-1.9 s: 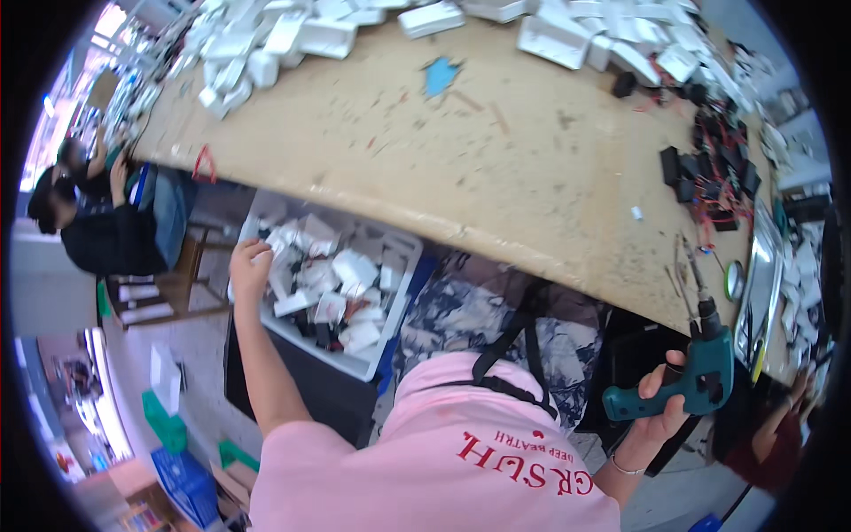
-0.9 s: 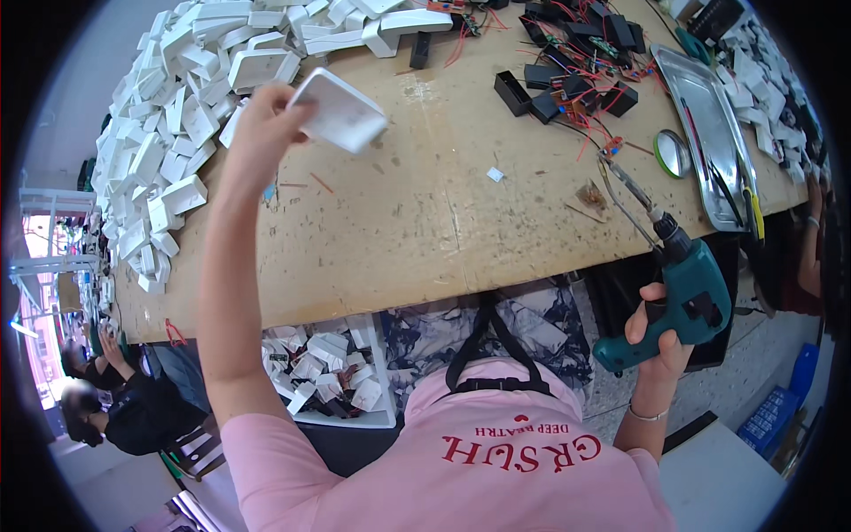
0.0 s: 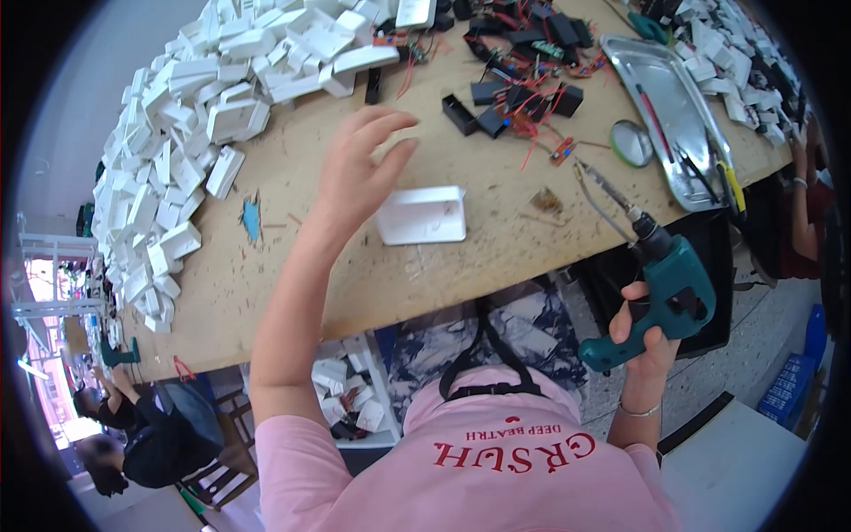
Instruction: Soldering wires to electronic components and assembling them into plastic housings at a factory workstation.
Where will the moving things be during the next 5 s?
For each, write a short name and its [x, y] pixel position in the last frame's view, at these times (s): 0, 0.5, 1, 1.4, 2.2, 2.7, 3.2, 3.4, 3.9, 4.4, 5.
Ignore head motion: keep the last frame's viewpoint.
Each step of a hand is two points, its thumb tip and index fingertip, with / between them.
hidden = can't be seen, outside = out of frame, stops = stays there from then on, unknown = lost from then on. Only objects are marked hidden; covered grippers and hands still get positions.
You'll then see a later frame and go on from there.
teal soldering gun: [672, 286] [692, 280] [684, 275] [681, 274] [667, 267] [663, 263] [668, 267] [671, 262] [541, 182] [410, 160] [431, 141]
green circuit board wired to black box: hidden [379, 124] [315, 132] [321, 190] [313, 183] [312, 153] [293, 123] [289, 134] [319, 154] [336, 176] [344, 188]
open black box with wired circuit board: [460, 114] [461, 95] [397, 129] [369, 149] [368, 160] [361, 146] [326, 99] [334, 136] [368, 179] [367, 203] [366, 177]
black box wired to red circuit board: [512, 129] [476, 134] [466, 135] stops
left hand: [418, 151]/[410, 119] [371, 119]/[370, 118] [300, 114]/[303, 119] [312, 192]/[310, 187] [305, 169]/[300, 150] [289, 126]/[284, 108] [270, 115]/[269, 95] [265, 117]/[264, 101] [302, 157]/[305, 137] [320, 177]/[326, 154] [333, 182]/[338, 162]
right hand: [658, 334]/[640, 275] [677, 323]/[658, 269] [672, 324]/[663, 258] [668, 328]/[660, 264] [655, 317]/[648, 251] [651, 317]/[640, 251] [654, 316]/[639, 255] [661, 311]/[638, 251] [582, 220]/[507, 170] [408, 163]/[375, 150] [426, 133]/[396, 126]

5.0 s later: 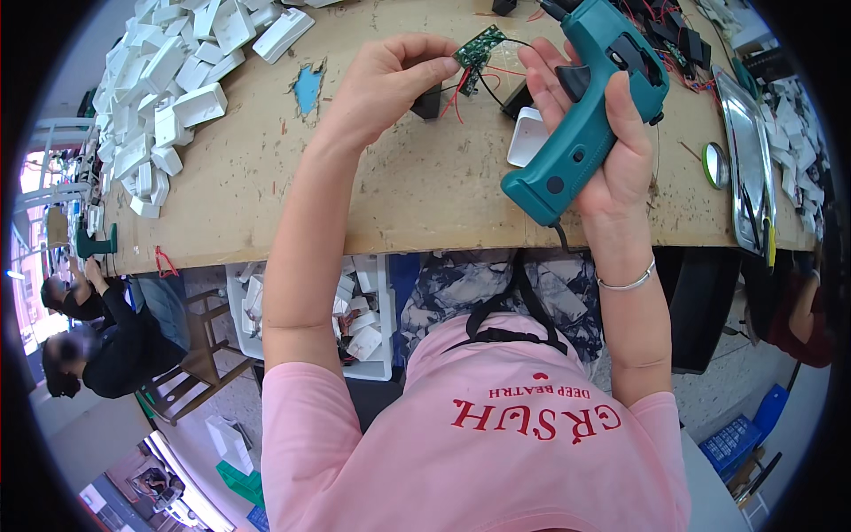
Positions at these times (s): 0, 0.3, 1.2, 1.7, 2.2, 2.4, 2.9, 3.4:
teal soldering gun: [608, 77] [599, 73] [610, 72] [622, 83] [623, 85] [614, 81] [640, 75] [595, 98]
green circuit board wired to black box: [459, 80] [468, 82] [481, 74] [502, 109] [492, 88] [498, 88] [451, 85] [390, 82]
open black box with wired circuit board: [503, 77] [503, 77] [517, 79] [525, 78] [526, 76] [528, 75] [532, 69] [522, 75]
left hand: [454, 68]/[458, 51] [465, 64]/[469, 57] [487, 79]/[487, 59] [497, 97]/[497, 91] [486, 69]/[485, 66] [492, 72]/[496, 69] [435, 67]/[438, 60] [370, 57]/[380, 52]
right hand: [625, 70]/[559, 44] [615, 68]/[552, 43] [626, 75]/[561, 38] [631, 89]/[579, 59] [638, 100]/[573, 62] [629, 94]/[567, 60] [652, 68]/[606, 44] [630, 129]/[543, 63]

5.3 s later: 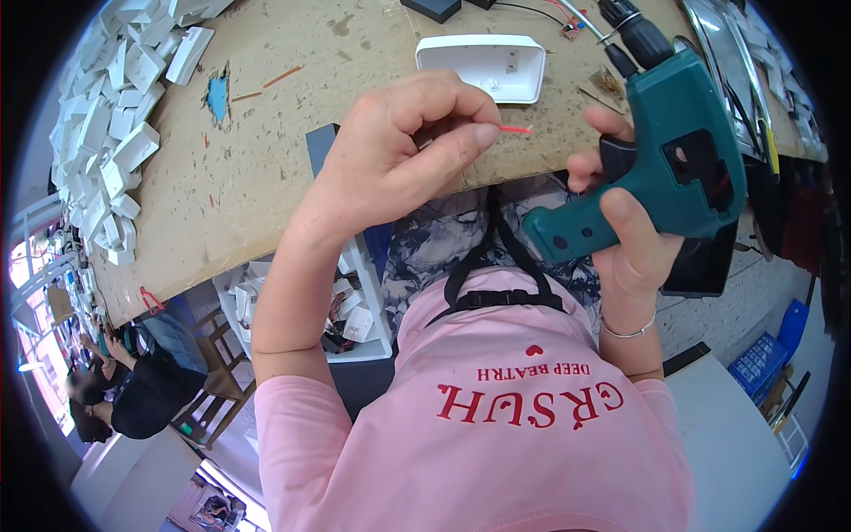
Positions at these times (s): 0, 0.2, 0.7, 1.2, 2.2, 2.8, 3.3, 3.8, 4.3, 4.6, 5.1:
teal soldering gun: [678, 146] [670, 149] [646, 158] [657, 170] [655, 168] [653, 161] [648, 150] [631, 132] [701, 171] [733, 240] [722, 226]
white plastic housing: [481, 66] [481, 66] [481, 66] [481, 66] [481, 66] [481, 66] [481, 66] [481, 66] [499, 65] [491, 66] [489, 66]
green circuit board wired to black box: [327, 149] [332, 148] [339, 152] [348, 158] [354, 160] [355, 159] [354, 159] [438, 179] [364, 161] [360, 157] [367, 152]
left hand: [482, 133]/[480, 128] [495, 154]/[490, 153] [510, 168]/[503, 166] [518, 176]/[514, 169] [525, 179]/[522, 172] [520, 170]/[521, 164] [517, 162]/[524, 155] [471, 108]/[474, 93] [507, 116]/[512, 101] [503, 91]/[499, 77] [508, 76]/[499, 64]
right hand: [612, 188]/[619, 105] [578, 181]/[621, 100] [557, 184]/[586, 115] [573, 171]/[591, 128] [573, 171]/[592, 132] [570, 171]/[597, 128] [568, 167]/[587, 132] [599, 156]/[592, 81] [657, 203]/[663, 130] [695, 270]/[715, 210] [691, 262]/[703, 208]

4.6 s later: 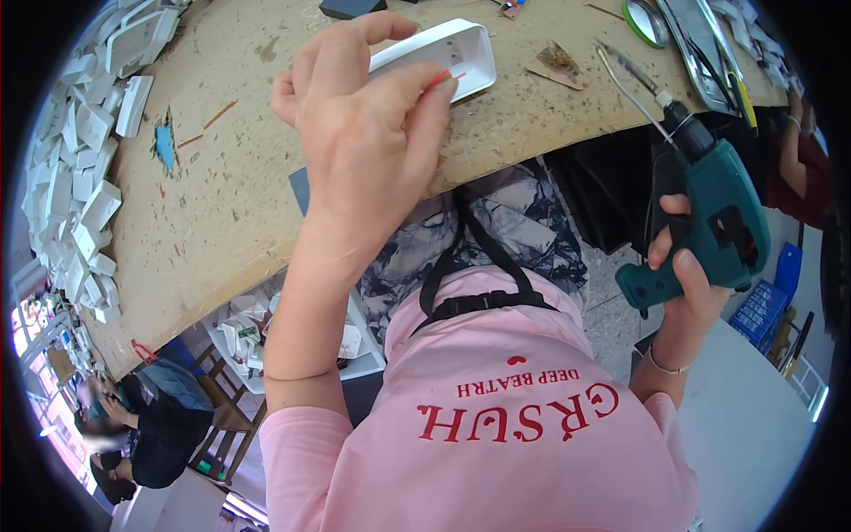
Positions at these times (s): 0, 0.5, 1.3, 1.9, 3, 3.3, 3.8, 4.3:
teal soldering gun: [721, 213] [706, 198] [707, 200] [701, 194] [676, 204] [661, 189] [645, 178] [641, 174]
green circuit board wired to black box: [300, 190] [309, 181] [315, 188] stops
left hand: [443, 89]/[435, 75] [448, 71]/[437, 59] [453, 72]/[443, 62] [455, 74]/[452, 62] [445, 72]/[444, 67] [442, 68]/[439, 65] stops
right hand: [682, 251]/[696, 181] [676, 242]/[683, 180] [677, 245]/[684, 179] [671, 242]/[681, 176] [630, 268]/[645, 176] [615, 253]/[626, 167] [599, 237]/[606, 166] [596, 233]/[604, 177]

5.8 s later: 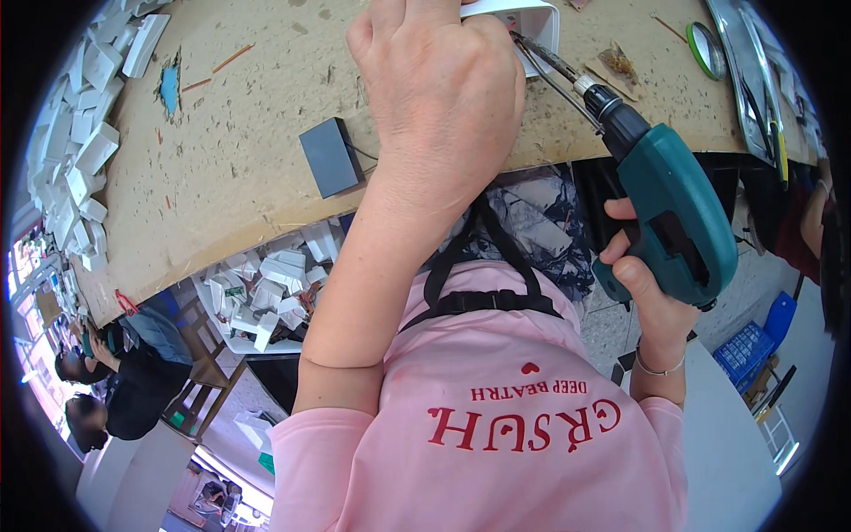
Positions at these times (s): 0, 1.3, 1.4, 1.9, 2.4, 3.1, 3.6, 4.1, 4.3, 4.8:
teal soldering gun: [673, 213] [697, 242] [706, 249] [719, 247] [709, 193] [689, 131] [711, 239] [697, 219] [692, 209] [688, 191]
white plastic housing: [508, 33] [501, 34] [501, 34] [501, 33] [474, 32] [474, 32] [490, 31] [501, 31] stops
right hand: [612, 259]/[635, 192] [630, 291]/[657, 201] [638, 298]/[667, 204] [673, 297]/[680, 203] [714, 262]/[652, 138] [713, 191]/[632, 90] [677, 294]/[673, 201] [647, 267]/[653, 194] [640, 256]/[650, 191] [635, 238]/[642, 194]

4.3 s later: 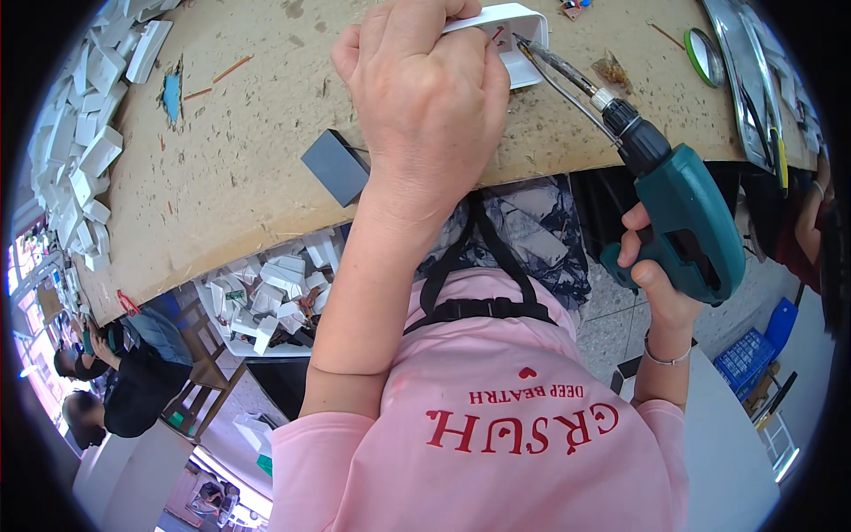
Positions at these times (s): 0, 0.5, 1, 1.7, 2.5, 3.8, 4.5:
teal soldering gun: [686, 221] [682, 203] [682, 198] [679, 204] [683, 202] [683, 206] [698, 249]
left hand: [511, 38]/[508, 32] [506, 36]/[502, 30] [508, 34]/[504, 28] [507, 30]/[506, 26] [507, 32]/[505, 24] [503, 34]/[500, 28] [488, 36]/[485, 28]
right hand: [632, 268]/[643, 203] [626, 251]/[636, 206] [623, 246]/[637, 206] [621, 254]/[656, 178] [622, 252]/[656, 179] [622, 252]/[637, 212] [636, 298]/[659, 206]

